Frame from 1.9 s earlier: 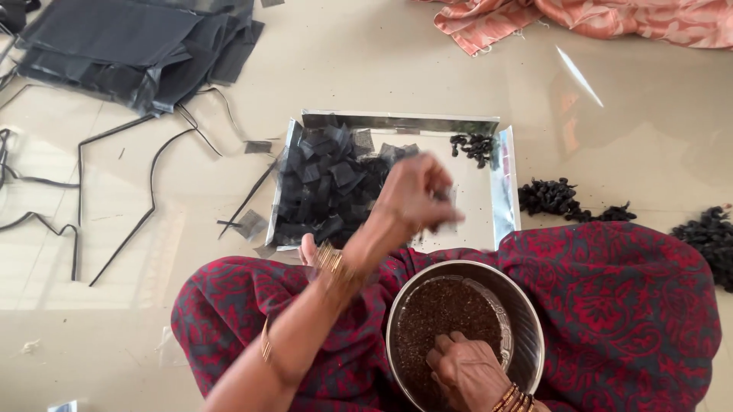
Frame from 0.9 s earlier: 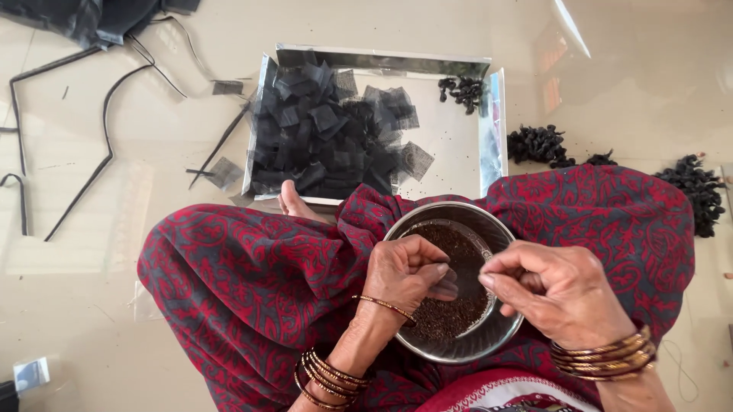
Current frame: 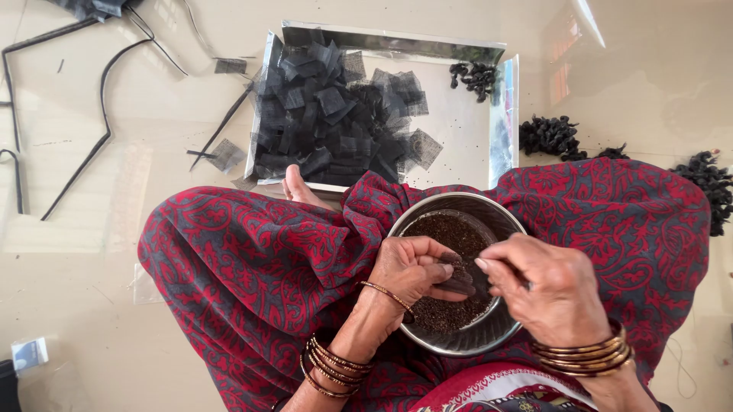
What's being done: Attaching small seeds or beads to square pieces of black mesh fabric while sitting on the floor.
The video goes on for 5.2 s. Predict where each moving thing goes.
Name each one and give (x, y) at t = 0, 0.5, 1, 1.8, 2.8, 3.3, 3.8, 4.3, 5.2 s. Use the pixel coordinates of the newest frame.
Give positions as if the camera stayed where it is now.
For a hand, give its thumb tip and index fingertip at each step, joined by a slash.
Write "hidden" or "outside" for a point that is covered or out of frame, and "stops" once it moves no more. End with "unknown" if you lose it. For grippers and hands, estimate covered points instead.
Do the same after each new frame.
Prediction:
left hand: (449, 267)/(457, 261) (444, 264)/(452, 259) (444, 262)/(452, 260) (444, 271)/(452, 249) (443, 271)/(455, 263) (441, 272)/(449, 267) (443, 277)/(450, 265) (438, 276)/(441, 269) (444, 280)/(445, 277)
right hand: (486, 263)/(486, 258) (487, 268)/(474, 262) (480, 273)/(475, 269) (485, 286)/(470, 260) (480, 282)/(472, 271) (477, 285)/(466, 255) (477, 285)/(465, 266) (469, 291)/(458, 256) (472, 284)/(467, 280)

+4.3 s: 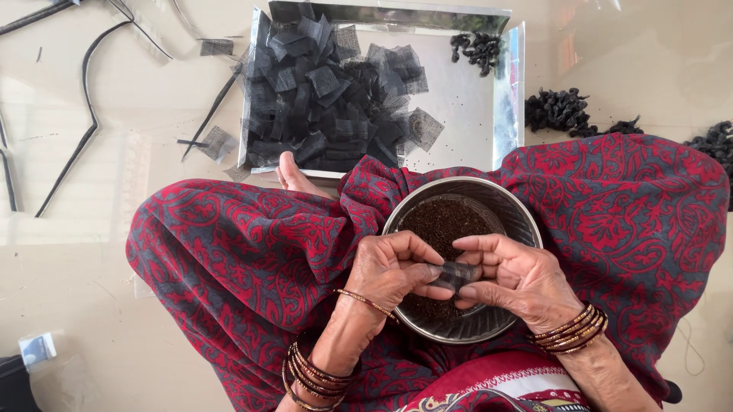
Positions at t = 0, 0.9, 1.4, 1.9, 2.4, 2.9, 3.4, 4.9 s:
black mesh fabric square: (455, 276) (456, 282) (454, 290) (455, 291) (456, 288) (459, 286) (452, 279) (442, 268)
left hand: (436, 270)/(439, 263) (443, 274)/(444, 270) (433, 278)/(439, 273) (423, 283)/(440, 283) (428, 283)/(443, 273) (440, 281)/(443, 270) (444, 278)/(440, 271) (431, 272)/(436, 257)
right hand: (468, 285)/(457, 249) (473, 276)/(468, 273) (476, 283)/(467, 277) (479, 285)/(468, 283) (480, 294)/(464, 280) (486, 296)/(473, 276) (473, 284)/(463, 280) (453, 296)/(442, 271)

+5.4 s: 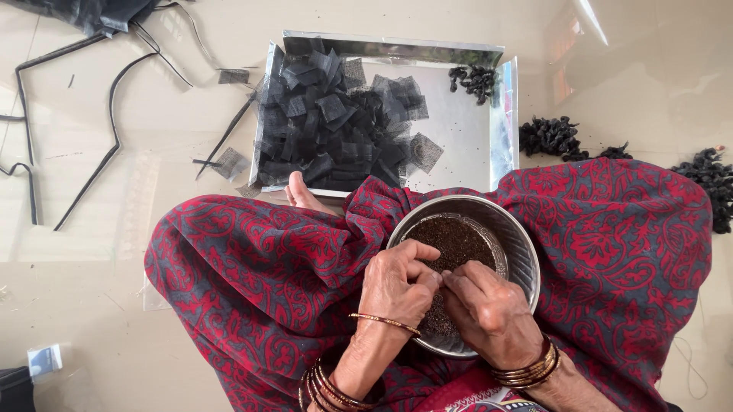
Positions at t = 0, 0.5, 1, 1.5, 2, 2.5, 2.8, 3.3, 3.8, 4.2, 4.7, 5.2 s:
black mesh fabric square: (443, 277) (459, 283) (463, 300) (467, 313) (461, 311) (461, 313) (469, 325) (477, 334) (471, 338) (472, 338) (479, 337) (470, 344)
left hand: (432, 277)/(433, 258) (450, 288)/(453, 275) (460, 302)/(454, 297) (463, 320)/(455, 314) (458, 313)/(456, 305) (450, 317)/(454, 309) (457, 334)/(457, 320) (464, 348)/(465, 341) (454, 352)/(461, 337) (460, 348)/(465, 331) (466, 341)/(468, 337) (452, 350)/(458, 341)
right hand: (450, 295)/(444, 275) (464, 284)/(461, 275) (476, 299)/(468, 292) (474, 311)/(479, 309) (491, 342)/(465, 293) (506, 353)/(475, 299) (512, 356)/(485, 316) (493, 352)/(490, 333) (512, 367)/(486, 333) (509, 364)/(490, 341) (499, 349)/(492, 334) (506, 361)/(484, 342)

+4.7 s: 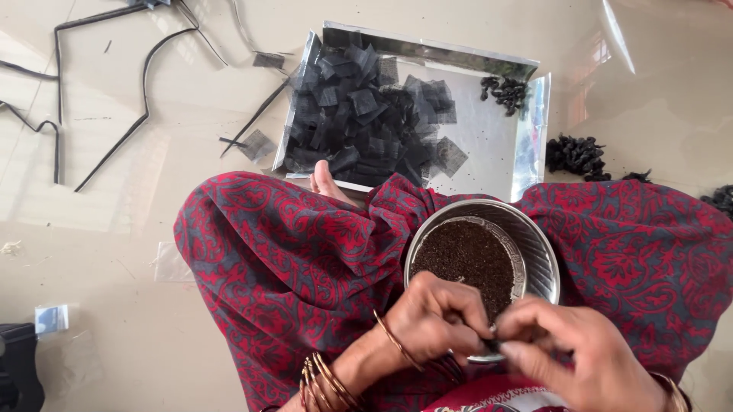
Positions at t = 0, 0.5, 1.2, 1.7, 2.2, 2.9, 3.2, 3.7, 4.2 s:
black mesh fabric square: (493, 341) (481, 347) (489, 334) (480, 356) (484, 334) (479, 341) (487, 338) (484, 326) (491, 345)
left hand: (480, 344)/(482, 340) (464, 351)/(471, 343) (476, 334)/(479, 327) (469, 362)/(477, 355) (469, 353)/(475, 337) (472, 343)/(477, 340) (472, 346)/(472, 346) (468, 339)/(475, 331) (483, 340)/(482, 347)
right hand: (511, 354)/(505, 339) (515, 368)/(495, 347) (508, 337)/(507, 316) (520, 373)/(495, 355) (498, 325)/(499, 344) (511, 364)/(490, 336) (493, 349)/(495, 355) (495, 332)/(497, 327) (526, 371)/(501, 335)

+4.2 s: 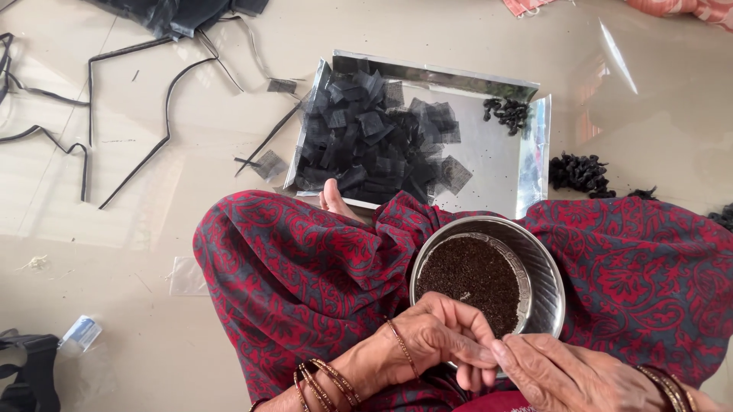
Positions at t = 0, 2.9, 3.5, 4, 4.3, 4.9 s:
black mesh fabric square: hidden hidden hidden hidden (495, 246) (479, 264)
left hand: (488, 354)/(487, 361) (469, 154)/(467, 148) (467, 167)/(470, 162) (486, 129)/(481, 124) (499, 222)/(484, 220) (472, 250)/(465, 251)
right hand: (534, 388)/(507, 350) (469, 327)/(475, 324) (485, 300)/(490, 294) (474, 312)/(479, 291) (466, 307)/(465, 302) (487, 288)/(483, 282)

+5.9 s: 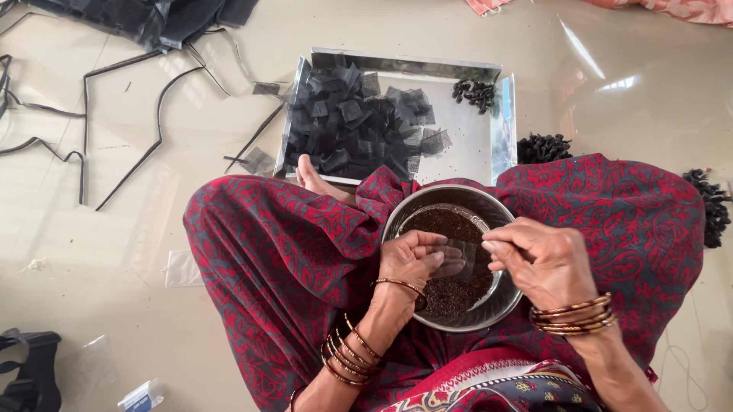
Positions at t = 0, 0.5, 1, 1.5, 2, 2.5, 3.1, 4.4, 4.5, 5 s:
black mesh fabric square: (457, 259) (447, 263) (444, 248) (457, 256) (459, 262) (455, 261) (454, 274) stops
left hand: (441, 252)/(444, 242) (443, 257)/(446, 246) (427, 252)/(434, 241) (443, 254)/(443, 254) (444, 249)/(444, 258) (439, 247)/(441, 253) (438, 264)/(439, 269) (429, 272)/(438, 255) (432, 273)/(436, 257) (442, 269)/(445, 265)
right hand: (489, 242)/(485, 236) (459, 261)/(458, 249) (487, 267)/(474, 254) (471, 262)/(468, 265) (474, 263)/(469, 264) (472, 263)/(464, 261) (473, 268)/(468, 267) (484, 277)/(468, 261) (477, 277)/(465, 261) (470, 270)/(464, 265)

